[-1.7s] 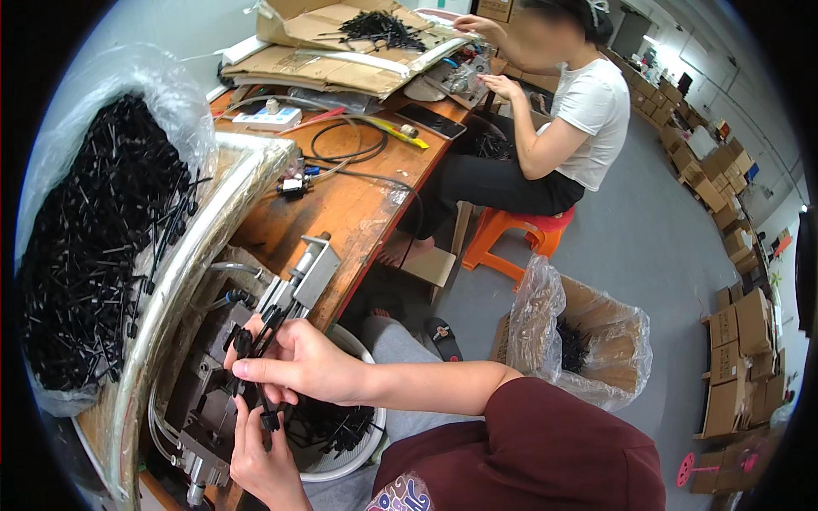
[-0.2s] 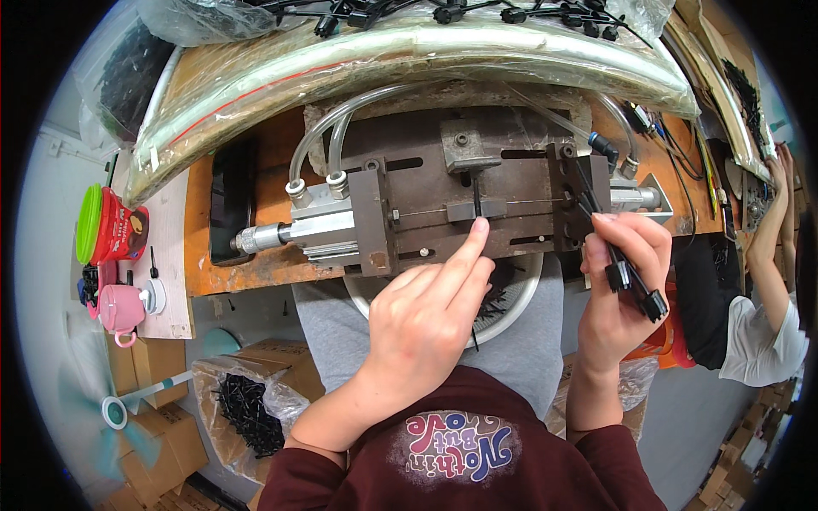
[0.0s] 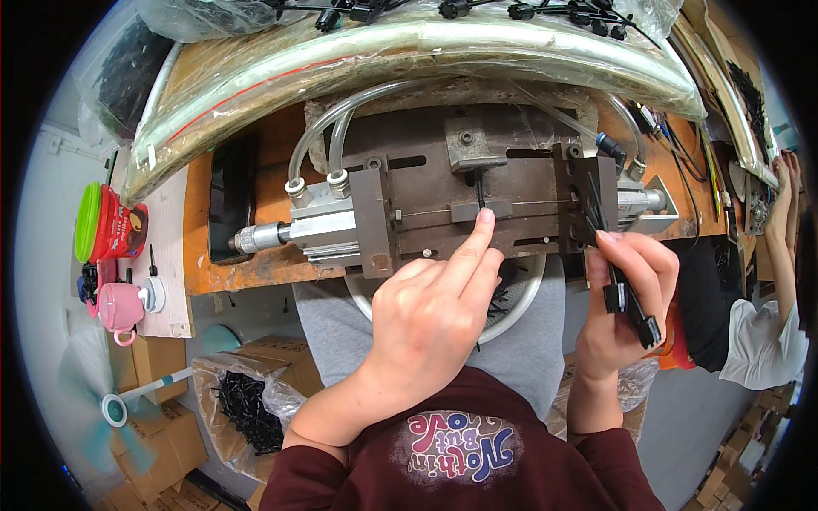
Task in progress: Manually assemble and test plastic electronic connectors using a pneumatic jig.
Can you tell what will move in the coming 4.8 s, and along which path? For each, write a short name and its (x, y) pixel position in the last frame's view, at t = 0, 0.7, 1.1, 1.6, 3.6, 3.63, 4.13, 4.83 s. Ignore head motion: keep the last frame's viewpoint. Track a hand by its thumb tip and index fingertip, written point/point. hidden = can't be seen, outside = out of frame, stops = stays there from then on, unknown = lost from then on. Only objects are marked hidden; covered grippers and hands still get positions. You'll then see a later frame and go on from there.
bunch of black plastic connectors: (620, 278) (589, 294) (602, 289) (571, 288) (494, 209) (494, 211) (463, 311) hidden
black plastic connector pin: hidden (481, 219) (482, 198) hidden hidden hidden hidden hidden
left hand: (483, 286)/(487, 259) (489, 303)/(487, 273) (486, 284)/(484, 257) (509, 375)/(533, 351) outside outside outside (438, 508)/(467, 499)
right hand: (579, 255)/(593, 235) (548, 272)/(559, 258) (580, 289)/(582, 277) (569, 282)/(554, 278) (498, 277)/(499, 260) (497, 279)/(499, 261) (468, 356)/(469, 339) (543, 182)/(550, 149)

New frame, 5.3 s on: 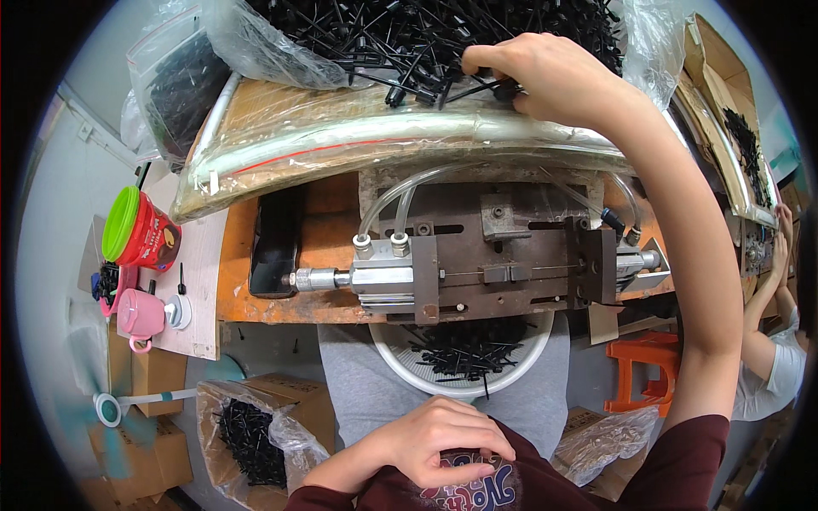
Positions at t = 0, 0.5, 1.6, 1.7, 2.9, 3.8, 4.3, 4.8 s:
bunch of black plastic connectors: (492, 88) (615, 67) (604, 336) (604, 340) (619, 305) (507, 263) (510, 279) hidden
left hand: (485, 468)/(510, 455) (491, 402)/(519, 386) (503, 337)/(508, 315) (503, 337)/(508, 315) (504, 336)/(507, 316) (480, 414)/(481, 394) (498, 418)/(496, 394) (502, 424)/(501, 405)
right hand: (522, 89)/(485, 68) (607, 71)/(595, 50) (623, 316)/(604, 326) (620, 316)/(601, 329) (679, 341)/(636, 277) (522, 342)/(516, 321) (516, 242)/(526, 202) (472, 60)/(464, 35)

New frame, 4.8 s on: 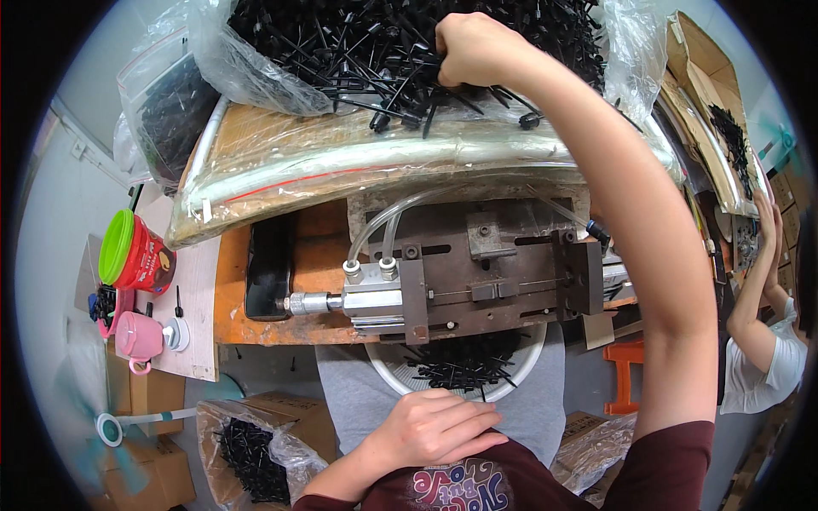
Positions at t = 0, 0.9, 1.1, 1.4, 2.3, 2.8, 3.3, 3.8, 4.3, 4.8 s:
bunch of black plastic connectors: (437, 66) (554, 43) (558, 49) (570, 27) (533, 321) (567, 309) (600, 313) (601, 325) (610, 324) (582, 383)
pair of black plastic connectors: hidden hidden hidden hidden (462, 353) (450, 353) (478, 319) (496, 288) (509, 311) (442, 382)
left hand: (497, 435)/(495, 417) (503, 389)/(503, 340) (513, 379)/(512, 322) (502, 351)/(492, 278) (487, 355)/(503, 320) (466, 375)/(448, 298) (507, 386)/(497, 351) (508, 348)/(497, 331) (511, 357)/(507, 338) (476, 365)/(493, 356)
right hand: (455, 78)/(447, 52) (539, 42)/(531, 34) (547, 39)/(540, 35) (579, 15)/(575, 16) (547, 316)/(544, 297) (584, 311)/(586, 297) (613, 325)/(623, 310) (619, 337)/(625, 324) (631, 331)/(632, 316) (597, 342)/(582, 326)

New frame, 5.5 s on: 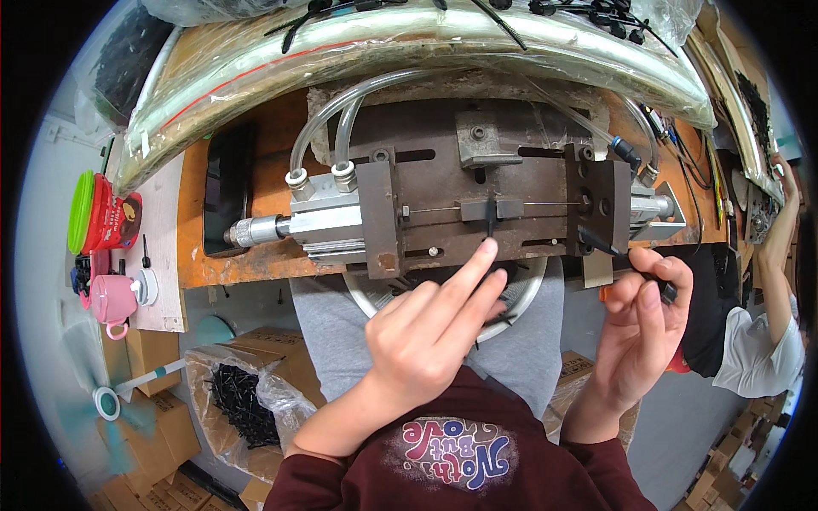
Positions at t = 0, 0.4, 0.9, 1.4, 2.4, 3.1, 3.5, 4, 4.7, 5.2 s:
bunch of black plastic connectors: (626, 261) (666, 254) (555, 238) (492, 195) (492, 194) (498, 237) hidden hidden hidden hidden
pair of black plastic connectors: (491, 224) (491, 197) (495, 224) (408, 319) (449, 277) (502, 331) (516, 326) (522, 332) (523, 330) (514, 331)
left hand: (494, 304)/(494, 274) (496, 274)/(493, 251) (500, 318)/(501, 281) (386, 326)/(463, 301) (440, 348)/(441, 266) (478, 406)/(484, 377) (476, 409)/(485, 383) (479, 409)/(487, 384) (475, 408)/(488, 379) (474, 403)/(478, 378)
right hand: (660, 292)/(660, 250) (687, 332)/(687, 253) (542, 293)/(554, 268) (514, 285)/(507, 269) (507, 291)/(502, 265) (523, 275)/(492, 269) (562, 265)/(524, 262) (565, 279)/(525, 278) (567, 282)/(531, 282) (551, 292)/(515, 287)

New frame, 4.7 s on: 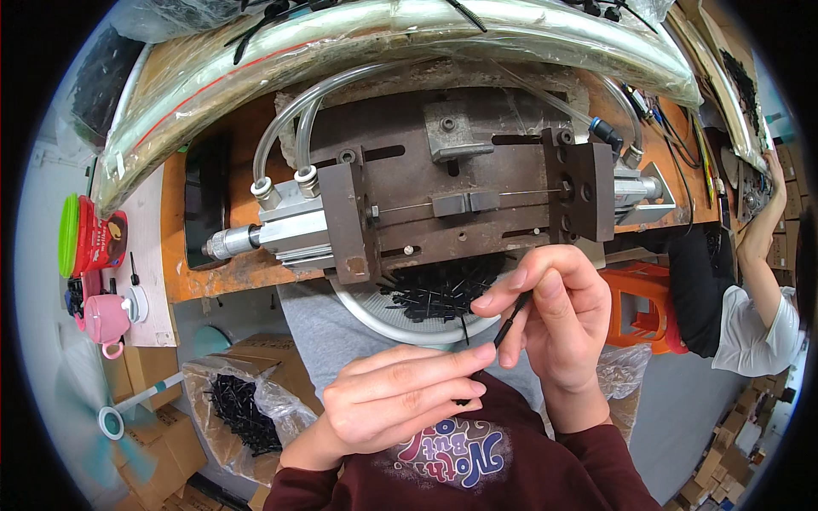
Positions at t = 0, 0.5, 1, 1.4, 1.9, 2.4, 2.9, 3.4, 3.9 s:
pair of black plastic connectors: (505, 327) (495, 329) (500, 311) (497, 312) (496, 315) (451, 211) (468, 186) (462, 220) hidden
black plastic connector pin: hidden hidden hidden hidden hidden hidden outside (581, 195) (467, 183)
left hand: (463, 407)/(472, 379) (462, 403)/(463, 378) (462, 386)/(478, 364) (467, 386)/(480, 357) (468, 385)/(476, 356) (460, 308)/(455, 282) (473, 280)/(473, 257) (411, 148)/(432, 99) outside
right hand: (549, 275)/(510, 277) (531, 287)/(493, 283) (519, 278)/(489, 265) (513, 285)/(493, 266) (505, 290)/(507, 269) outside outside (543, 257)/(557, 206) (487, 277)/(475, 257)

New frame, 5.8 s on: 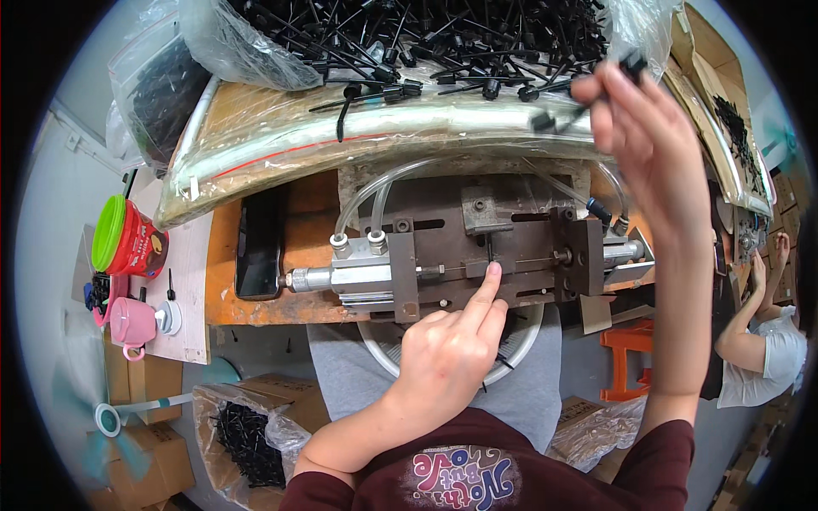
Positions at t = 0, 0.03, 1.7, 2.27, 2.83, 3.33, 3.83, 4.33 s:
bunch of black plastic connectors: (593, 97) (594, 123) (489, 252) (493, 290) hidden hidden hidden hidden
black plastic connector pin: (344, 111) (344, 111) (331, 117) (461, 221) (508, 354) (511, 350) (511, 359) (502, 366)
left hand: (494, 334)/(495, 304) (500, 336)/(500, 300) (338, 102)/(328, 69) (458, 333)/(474, 302) (485, 409)/(499, 386) (479, 423)/(487, 402) stops
right hand: (609, 67)/(583, 65) (615, 92)/(588, 93) (500, 334)/(500, 316) (509, 321)/(513, 283) (527, 306)/(508, 316) (549, 296)/(524, 310) (539, 308)/(514, 322) (521, 326)/(502, 329)

